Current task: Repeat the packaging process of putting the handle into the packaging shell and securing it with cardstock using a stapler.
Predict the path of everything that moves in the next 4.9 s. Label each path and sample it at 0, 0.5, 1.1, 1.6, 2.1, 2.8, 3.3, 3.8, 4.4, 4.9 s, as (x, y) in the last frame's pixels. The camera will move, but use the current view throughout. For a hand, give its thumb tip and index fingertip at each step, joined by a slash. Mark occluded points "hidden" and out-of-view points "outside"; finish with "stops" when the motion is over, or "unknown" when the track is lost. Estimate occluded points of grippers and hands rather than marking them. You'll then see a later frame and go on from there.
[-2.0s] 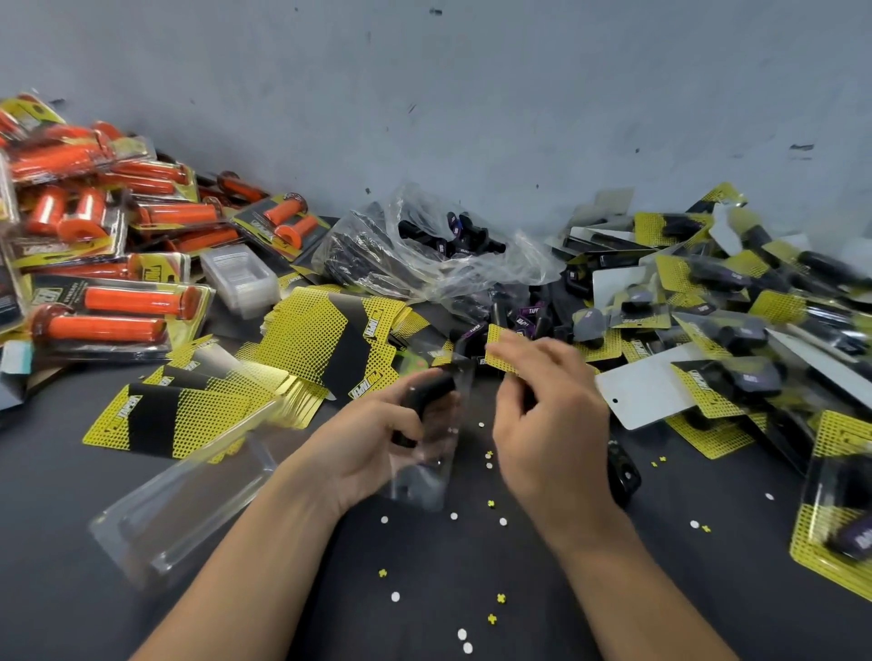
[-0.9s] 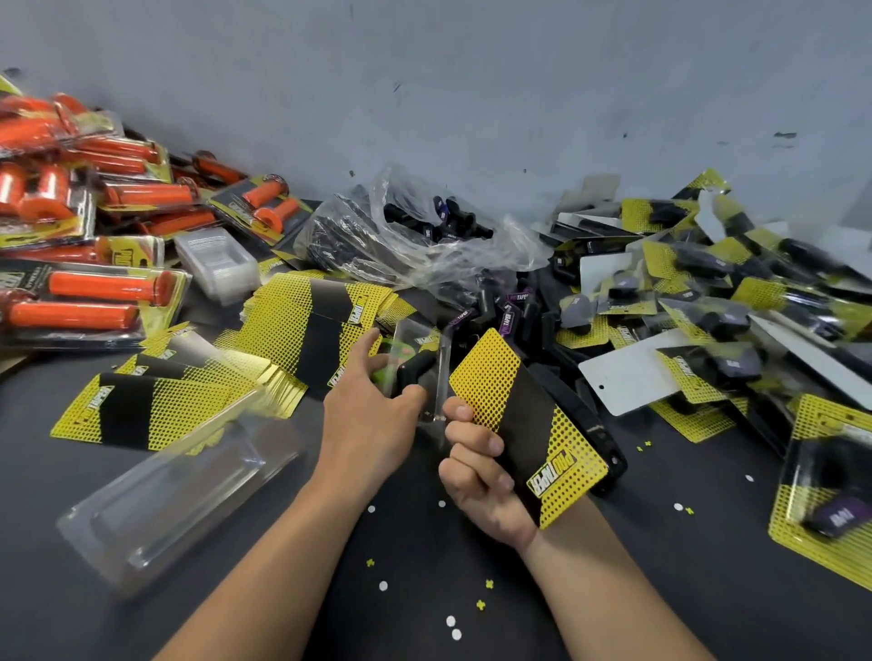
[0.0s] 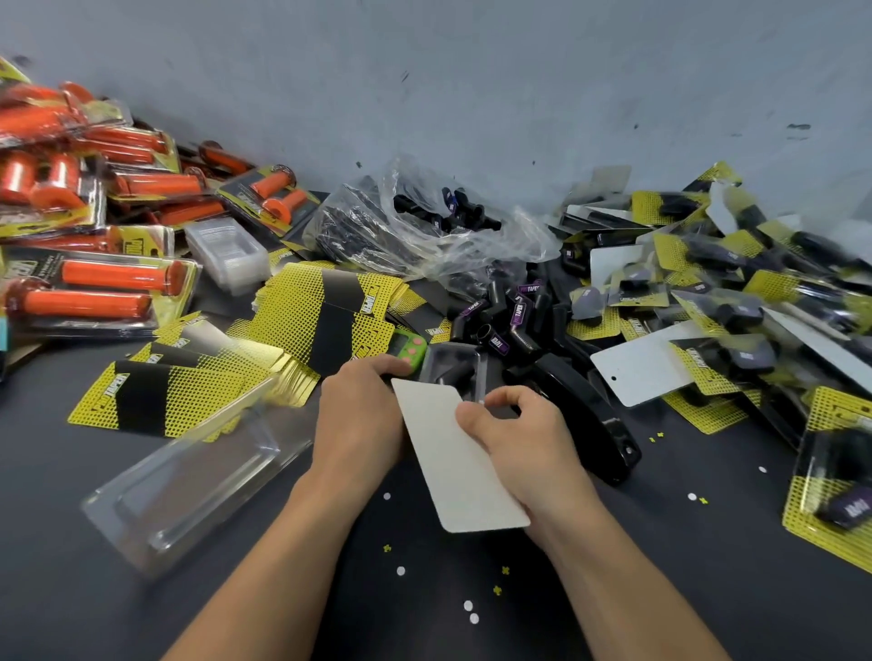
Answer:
small clear blister shell: (452, 372) (452, 386) (454, 379) (454, 360) (459, 345) (435, 388) (472, 353) (422, 384) (447, 366) (433, 369)
black angled handle with purple label: (455, 375) (445, 373) (446, 368) (446, 352) (456, 332) hidden hidden (423, 368) (447, 354) (434, 360)
yellow and black backing card: (458, 457) (479, 467) (482, 464) (482, 461) (472, 424) (433, 389) (461, 355) (421, 383) (450, 363) (437, 367)
black stapler: (586, 416) (586, 416) (586, 416) (586, 416) (586, 416) (586, 416) (586, 416) (586, 416) (586, 416) (544, 393)
left hand: (407, 397)/(412, 367) (405, 391)/(403, 367) (425, 397)/(415, 349) (441, 423)/(427, 349) (436, 389)/(436, 379) (419, 352)/(406, 330) (428, 347)/(415, 338) (427, 380)/(436, 365) (444, 366)/(448, 344) (435, 373)/(405, 348)
right hand: (461, 409)/(478, 404) (483, 439)/(480, 454) (505, 437)/(524, 448) (497, 397)/(518, 438) (477, 413)/(464, 420) (456, 434)/(444, 439) (474, 418)/(496, 436) (469, 447)/(458, 418) (465, 420)/(458, 433) (574, 362)/(578, 365)

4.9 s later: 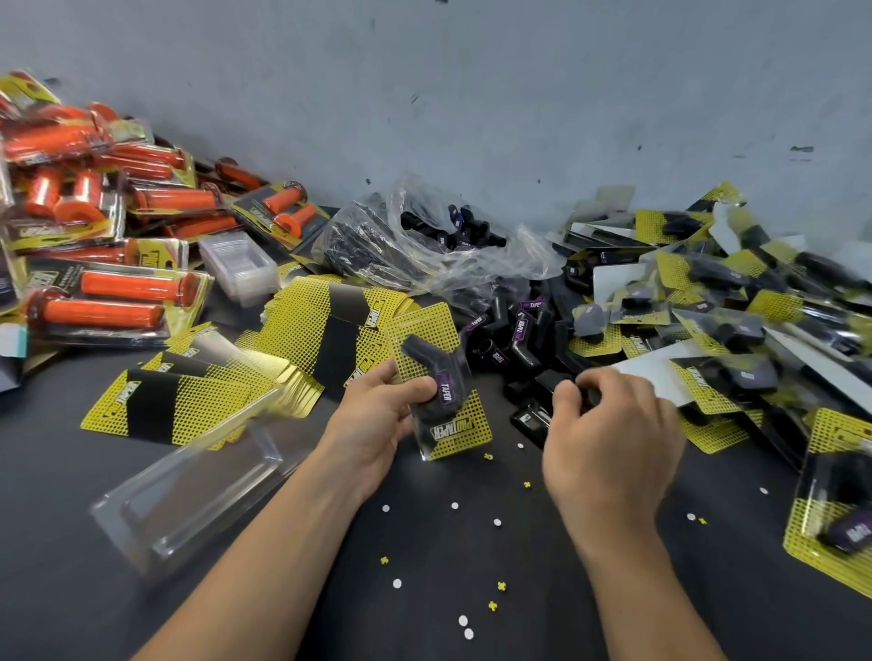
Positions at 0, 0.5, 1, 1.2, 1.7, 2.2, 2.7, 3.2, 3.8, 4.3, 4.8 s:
small clear blister shell: (435, 383) (397, 354) (399, 340) (394, 341) (393, 340) (404, 340) (414, 340) (413, 341) (420, 347) (399, 360) (419, 369)
black angled handle with purple label: (436, 373) (396, 348) (394, 338) (389, 338) (387, 339) (400, 341) (411, 340) (409, 339) (416, 346) (398, 351) (419, 360)
yellow and black backing card: (439, 380) (401, 350) (403, 336) (398, 336) (397, 338) (408, 336) (418, 336) (416, 337) (423, 343) (402, 358) (422, 365)
black stapler: (542, 409) (503, 435) (467, 429) (460, 432) (461, 433) (462, 427) (470, 431) (471, 429) (477, 436) (499, 404) (556, 456)
left hand: (436, 386)/(407, 361) (406, 365)/(395, 338) (394, 353)/(398, 316) (390, 351)/(394, 317) (384, 348)/(391, 316) (402, 356)/(406, 325) (414, 358)/(415, 328) (411, 359)/(412, 329) (419, 361)/(420, 330) (398, 359)/(385, 345) (419, 374)/(424, 348)
right hand: (572, 379)/(577, 381) (473, 447)/(525, 404) (436, 472)/(454, 413) (430, 477)/(446, 407) (429, 481)/(447, 399) (432, 468)/(450, 396) (439, 448)/(446, 407) (439, 445)/(447, 403) (447, 426)/(449, 411) (481, 391)/(503, 396) (449, 411)/(492, 357)

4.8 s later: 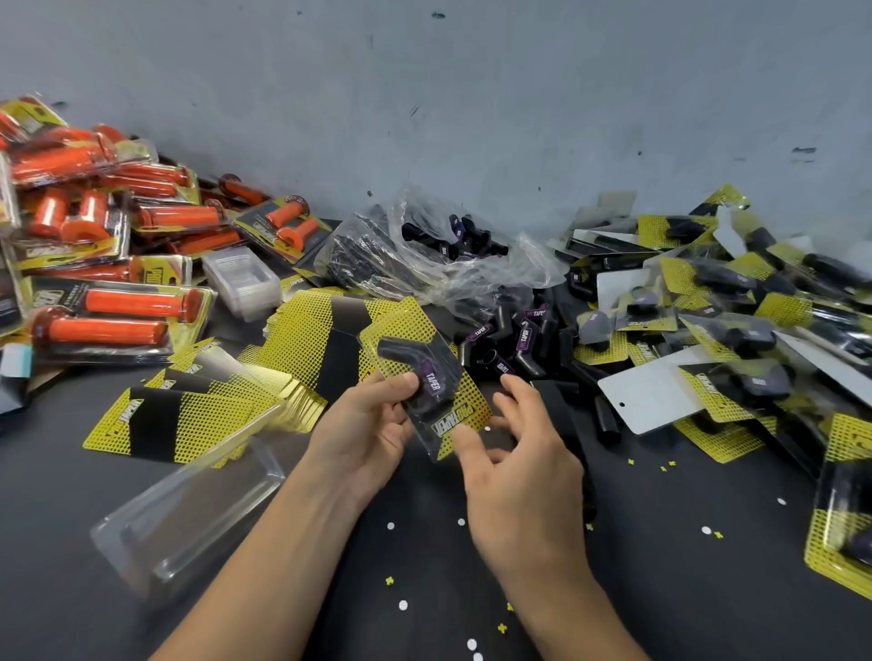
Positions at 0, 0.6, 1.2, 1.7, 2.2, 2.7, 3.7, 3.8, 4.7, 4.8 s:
small clear blister shell: (422, 382) (461, 404) (513, 411) (535, 399) (513, 392) (512, 439) hidden hidden hidden hidden
black angled handle with purple label: (422, 372) (447, 394) (508, 406) (524, 393) hidden hidden hidden hidden hidden hidden
yellow and black backing card: (425, 377) (463, 399) (516, 411) (541, 410) (513, 392) (512, 439) hidden hidden hidden hidden
large clear blister shell: (195, 502) (195, 502) (195, 502) (195, 502) (195, 502) (195, 502) (195, 502) (195, 502) (217, 441) (230, 425)
left hand: (422, 386)/(427, 360) (405, 379)/(408, 364) (441, 413)/(448, 389) (469, 397)/(478, 389) (440, 373)/(439, 407) (473, 408)/(478, 401) (465, 398)/(460, 406) (463, 389)/(464, 392) (220, 404)/(233, 390) (220, 385)/(244, 368)
right hand: (453, 425)/(496, 368) (509, 394)/(489, 409) (583, 391)/(581, 379) (614, 388)/(593, 381) (580, 390)/(575, 409) (577, 389)/(568, 408) (589, 383)/(573, 382) (583, 385)/(575, 377) (458, 376)/(450, 357) (455, 376)/(446, 360)

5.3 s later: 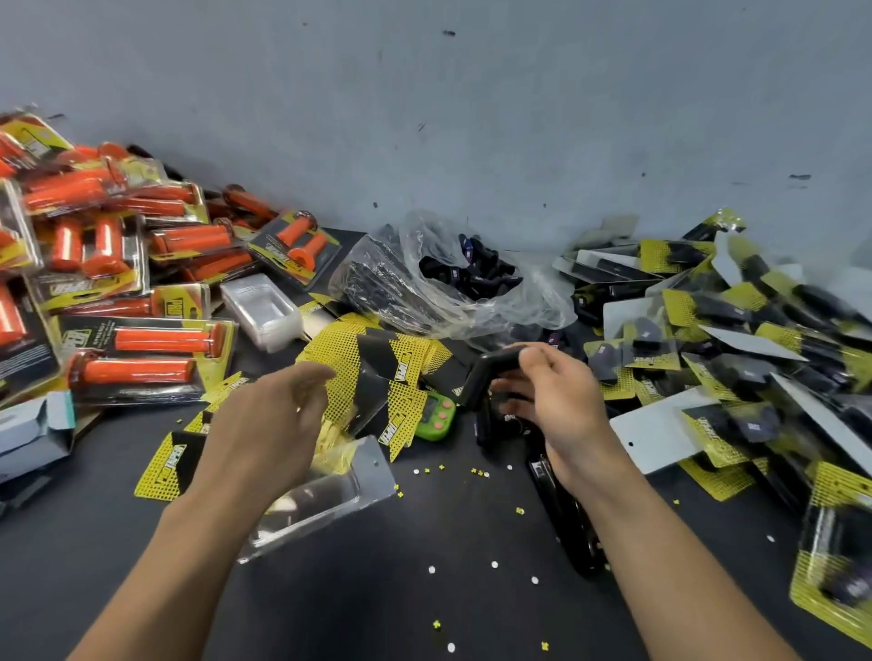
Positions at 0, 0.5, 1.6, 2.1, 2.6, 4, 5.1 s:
black angled handle with purple label: (488, 372) (521, 373) (482, 397) (573, 387) (532, 377) (505, 392) (455, 362)
small clear blister shell: hidden (483, 414) (486, 397) (579, 382) (525, 382) (491, 409) (475, 388)
left hand: (321, 383)/(341, 372) (476, 390)/(489, 372) (493, 408)/(478, 362) (477, 358)/(509, 361) (528, 397)/(524, 354) (496, 385)/(504, 374) (461, 370)/(459, 355)
right hand: (524, 355)/(500, 357) (541, 361)/(536, 350) (503, 370)/(515, 337) (570, 365)/(548, 351) (542, 359)/(540, 352) (512, 405)/(499, 385) (498, 381)/(507, 387)

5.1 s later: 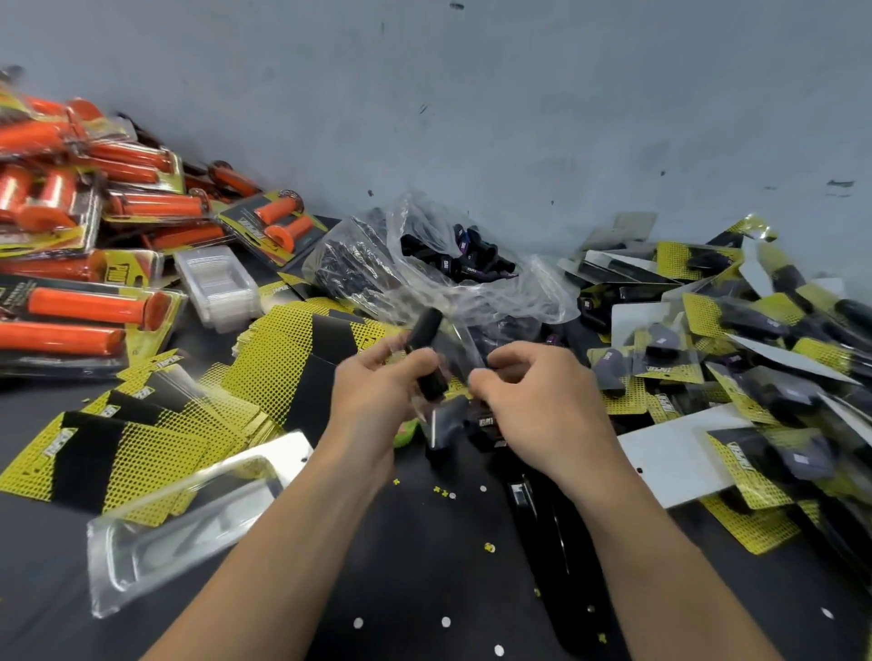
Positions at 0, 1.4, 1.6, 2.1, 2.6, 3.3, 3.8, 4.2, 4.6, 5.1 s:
black angled handle with purple label: (425, 349) (358, 328) (364, 334) (374, 322) (436, 375) (435, 429) (441, 425) (444, 418) hidden hidden
small clear blister shell: (447, 382) (377, 343) (375, 340) (370, 302) (442, 375) (439, 425) (442, 422) (444, 416) (455, 401) (463, 462)
yellow and black backing card: hidden (497, 405) (478, 394) (427, 444) (396, 533) (449, 581) (458, 567) (453, 559) (464, 507) (466, 470)
left hand: (432, 359)/(432, 341) (366, 334)/(362, 330) (374, 336)/(371, 330) (387, 339)/(379, 329) (425, 401)/(433, 404) (393, 435)/(408, 414) (414, 486)/(417, 394) (424, 503)/(418, 387) (433, 445)/(425, 388) (441, 425)/(431, 460)
right hand: (475, 374)/(487, 382) (510, 442)/(524, 355) (507, 431)/(494, 380) (459, 477)/(441, 459) (419, 468)/(428, 443) (467, 471)/(473, 492) (471, 455)/(482, 498) (468, 452)/(480, 499) (475, 459)/(483, 482) (484, 512)/(484, 484)

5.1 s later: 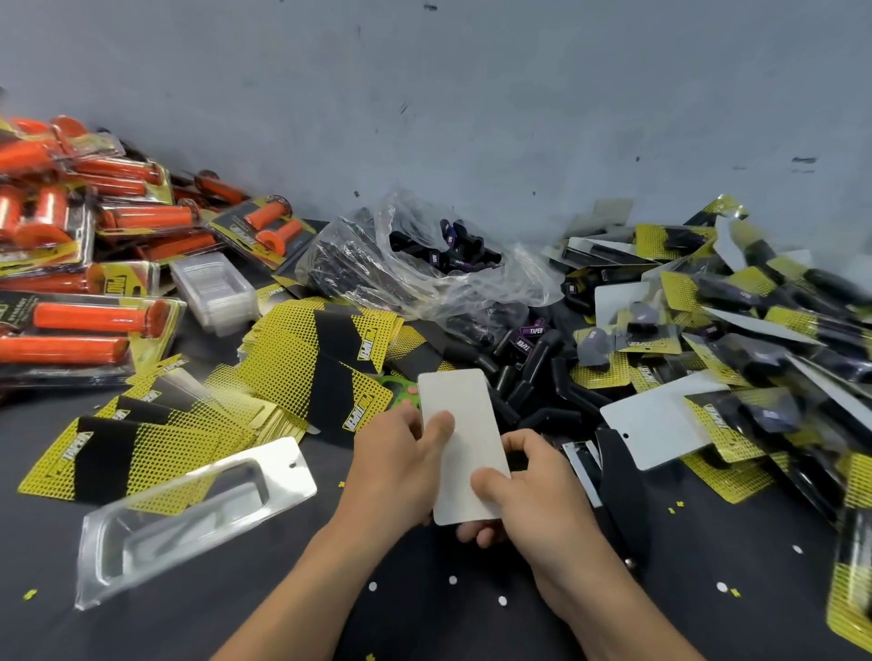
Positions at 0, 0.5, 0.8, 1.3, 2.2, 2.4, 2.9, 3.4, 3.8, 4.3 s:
small clear blister shell: (461, 439) (466, 431) (446, 433) (437, 457) (494, 432) (491, 434) (489, 437) (506, 430) stops
yellow and black backing card: (463, 446) (467, 434) (453, 455) (445, 468) (495, 432) (492, 434) (491, 437) (507, 430) stops
left hand: (438, 407)/(430, 440) (443, 409)/(441, 438) (411, 402)/(410, 381) (387, 378)/(396, 382) (420, 435)/(418, 422) (411, 433)/(411, 426) (410, 446)/(410, 443) (428, 421)/(434, 391) (416, 442)/(428, 412) (430, 424)/(431, 396)
right hand: (482, 482)/(481, 457) (487, 475)/(488, 457) (479, 511)/(471, 446) (476, 510)/(460, 446) (540, 418)/(529, 398) (537, 420)/(524, 395) (536, 421)/(523, 396) (549, 416)/(535, 397) (547, 419)/(533, 399) (543, 413)/(545, 388)

